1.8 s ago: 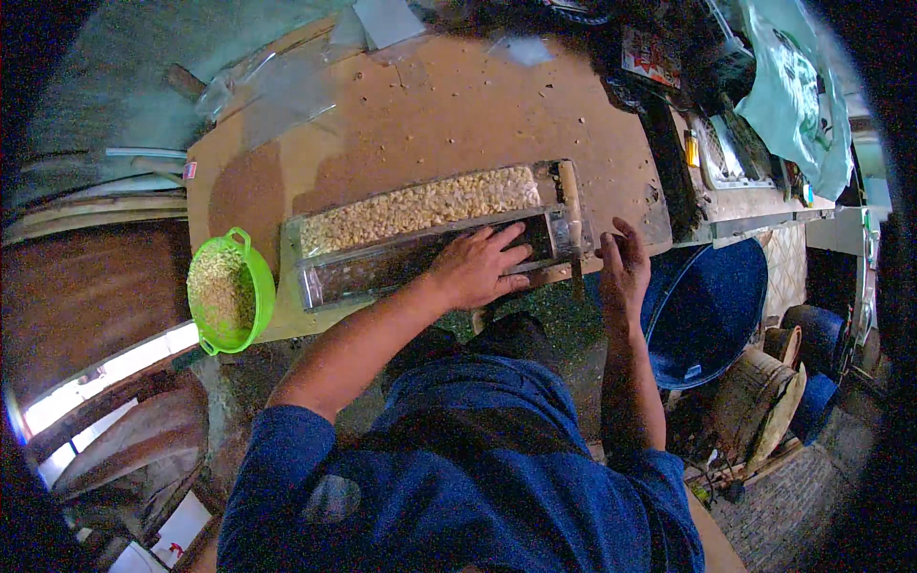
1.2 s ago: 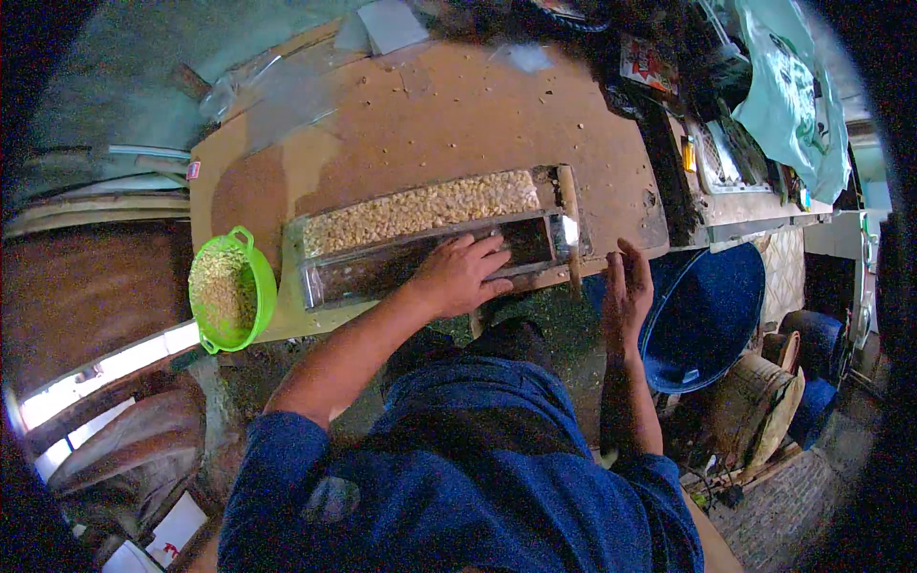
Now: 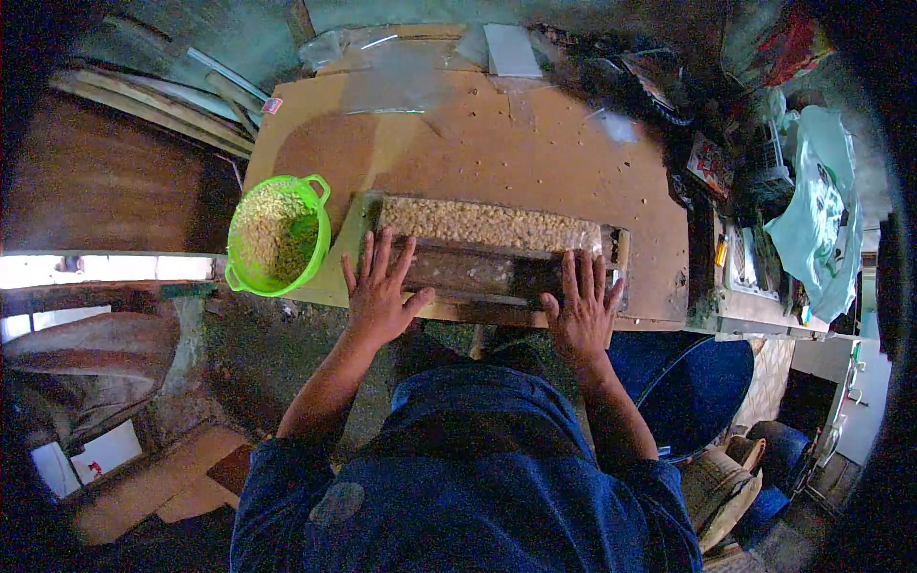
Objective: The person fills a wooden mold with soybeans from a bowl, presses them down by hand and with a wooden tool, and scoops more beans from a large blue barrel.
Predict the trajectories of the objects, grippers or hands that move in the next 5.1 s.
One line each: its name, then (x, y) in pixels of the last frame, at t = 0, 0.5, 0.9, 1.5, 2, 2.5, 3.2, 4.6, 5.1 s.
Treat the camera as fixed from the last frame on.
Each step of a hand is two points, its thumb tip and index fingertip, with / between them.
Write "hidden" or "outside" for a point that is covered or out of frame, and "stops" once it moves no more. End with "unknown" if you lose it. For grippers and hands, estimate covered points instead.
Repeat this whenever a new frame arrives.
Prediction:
green plastic colander bowl: (278, 236) (278, 236) (278, 236) (278, 236) (278, 236) (278, 236) (278, 236) (415, 352) (413, 347)
right hand: (548, 294)/(574, 254) (613, 309)/(633, 291) (601, 330)/(596, 336) (591, 342)/(584, 343) (617, 338)/(604, 334) (590, 354)/(580, 359) (578, 378)/(577, 378) (442, 385)/(514, 311) (448, 361)/(502, 303)

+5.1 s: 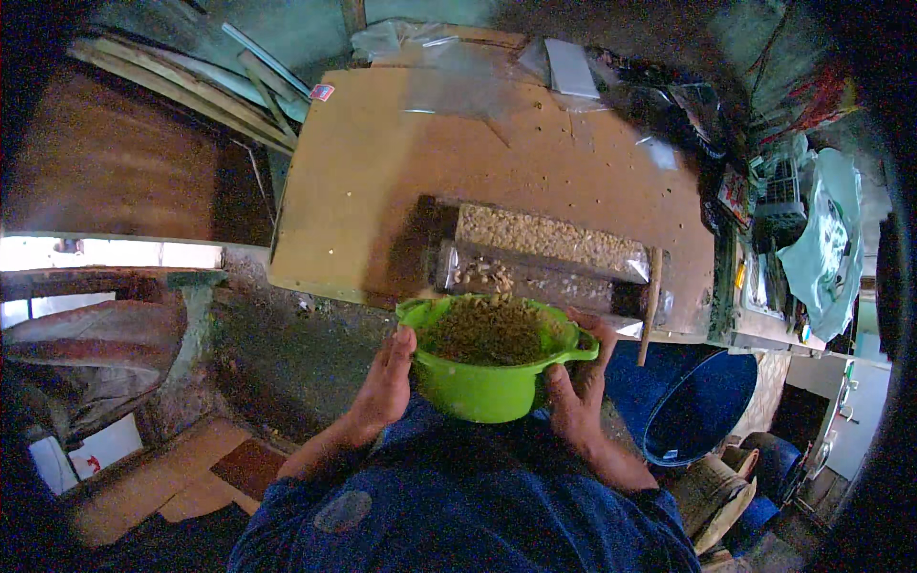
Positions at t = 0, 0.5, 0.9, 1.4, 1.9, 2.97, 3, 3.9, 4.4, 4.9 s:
green plastic colander bowl: (490, 355) (528, 357) (566, 364) (618, 364) (559, 359) (531, 381) (533, 386) (604, 424) (645, 440) (695, 448)
left hand: (402, 336)/(423, 321) (443, 329)/(462, 316) (486, 340)/(496, 328) (549, 330)/(558, 322) (469, 333)/(496, 325) (466, 365)/(473, 331) (473, 374)/(478, 335) (577, 431)/(570, 386) (642, 463)/(644, 424) (681, 451)/(677, 430)
right hand: (548, 370)/(593, 319) (590, 375)/(633, 325) (634, 379)/(662, 337) (671, 379)/(703, 346) (631, 372)/(658, 325) (592, 415)/(630, 370) (596, 427)/(634, 382) (626, 471)/(644, 452) (639, 487)/(635, 479) (677, 470)/(673, 473)

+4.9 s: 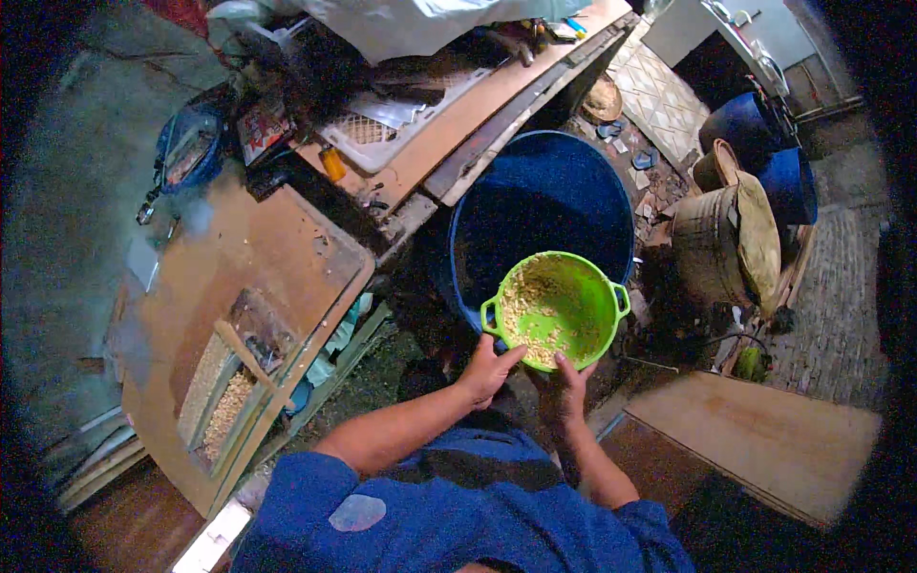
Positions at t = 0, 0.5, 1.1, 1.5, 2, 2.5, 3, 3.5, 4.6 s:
green plastic colander bowl: (556, 311) (535, 275) (468, 257) (451, 256) (449, 254) (438, 253) (451, 268) (449, 256) (562, 312)
left hand: (522, 349)/(505, 325) (449, 250)/(426, 230) (442, 247)/(419, 236) (444, 244)/(420, 238) (442, 247)/(422, 237) (441, 250)/(417, 243) (444, 244)/(420, 236) (445, 243)/(424, 234) (448, 271)/(419, 252)
right hand: (556, 358)/(583, 341) (531, 298)/(571, 280) (470, 280)/(478, 276) (446, 278)/(452, 270) (465, 264)/(467, 264) (444, 269)/(445, 271) (470, 286)/(474, 290) (457, 281)/(468, 278) (582, 335)/(598, 317)

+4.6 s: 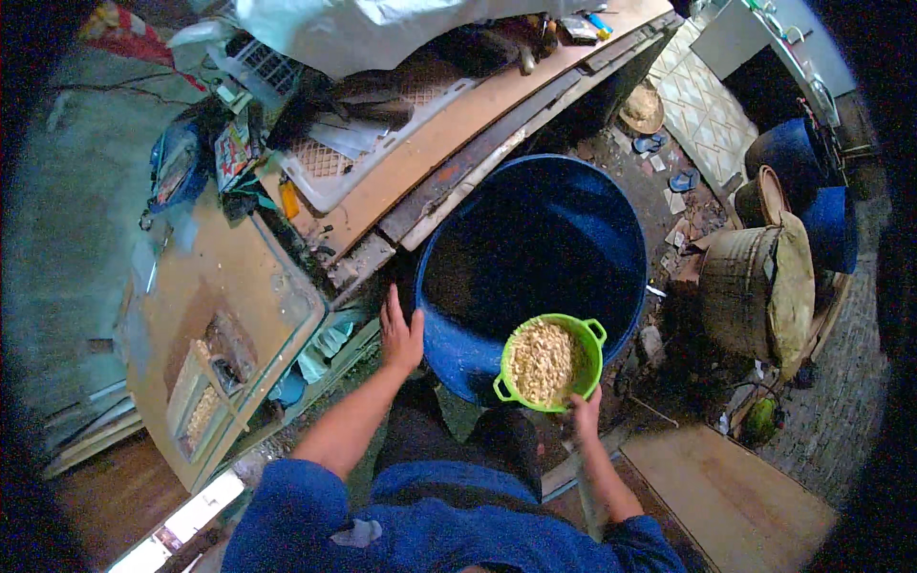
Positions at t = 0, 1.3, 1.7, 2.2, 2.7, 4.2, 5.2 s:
green plastic colander bowl: (550, 362) (525, 371) (506, 406) (413, 461) (299, 517) (213, 496) (209, 486)
left hand: (420, 314)/(392, 290) (467, 401)/(465, 399) (454, 440)/(459, 436) (377, 490)/(382, 471) (298, 539)/(287, 516) (208, 515)/(219, 492) (196, 493)/(207, 473)
right hand: (566, 393)/(590, 372) (598, 364)/(599, 344) (612, 338)/(606, 323) (567, 436)/(563, 430) (414, 455)/(410, 426) (206, 487)/(197, 451) (204, 487)/(202, 444)

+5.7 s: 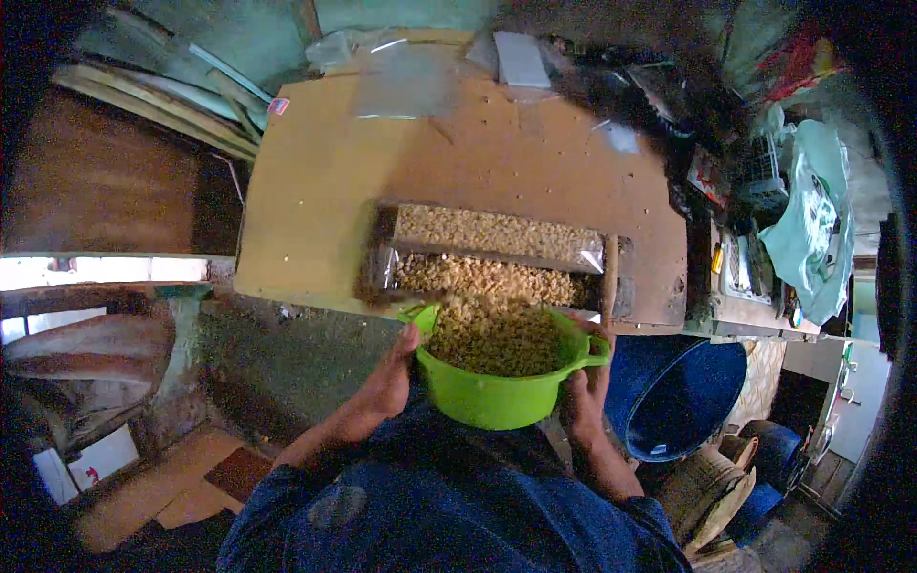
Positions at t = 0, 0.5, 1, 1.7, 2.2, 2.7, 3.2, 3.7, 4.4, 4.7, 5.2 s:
green plastic colander bowl: (499, 360) (542, 356) (573, 351) (513, 356) (463, 351) (431, 341) (450, 343) (491, 347) (431, 339) (403, 346) (353, 346)
right hand: (569, 378)/(597, 323) (609, 371)/(632, 325) (631, 365)/(651, 326) (576, 363)/(605, 311) (529, 361)/(561, 307) (500, 349)/(535, 299) (512, 362)/(551, 307) (553, 368)/(584, 320) (492, 359)/(530, 305) (484, 374)/(507, 312) (364, 309)/(364, 301)

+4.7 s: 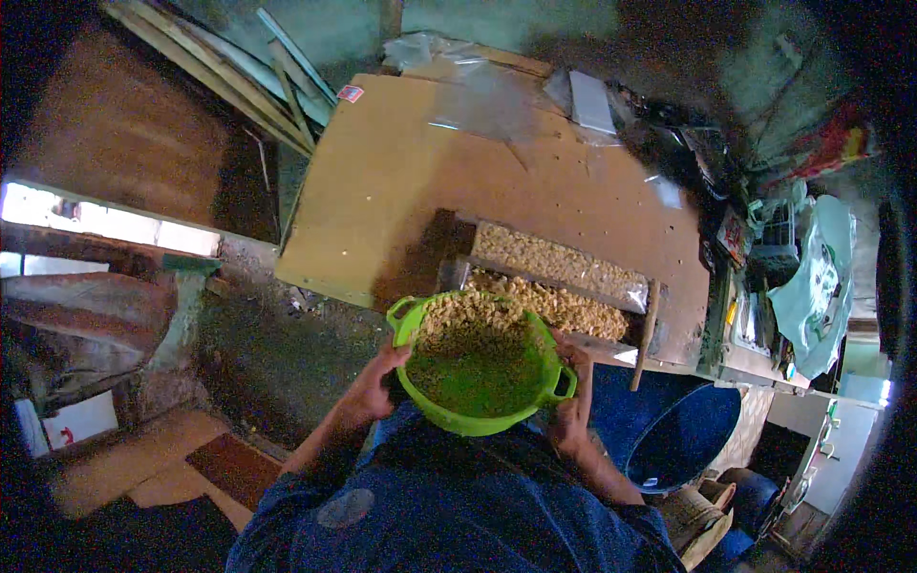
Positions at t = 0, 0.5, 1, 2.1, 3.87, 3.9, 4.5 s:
green plastic colander bowl: (477, 361) (417, 355) (409, 361) stops
left hand: (409, 363)/(426, 332) (375, 388)/(349, 331) (364, 390)/(342, 342) (355, 378)/(338, 339) (358, 378)/(343, 337) (360, 381)/(344, 337) (366, 384)/(346, 334)
right hand: (557, 394)/(575, 339) (437, 319)/(429, 311) (367, 331)/(358, 340) (491, 276)/(492, 263) (496, 305)/(475, 289) (496, 306)/(475, 290) (394, 393)/(386, 377)

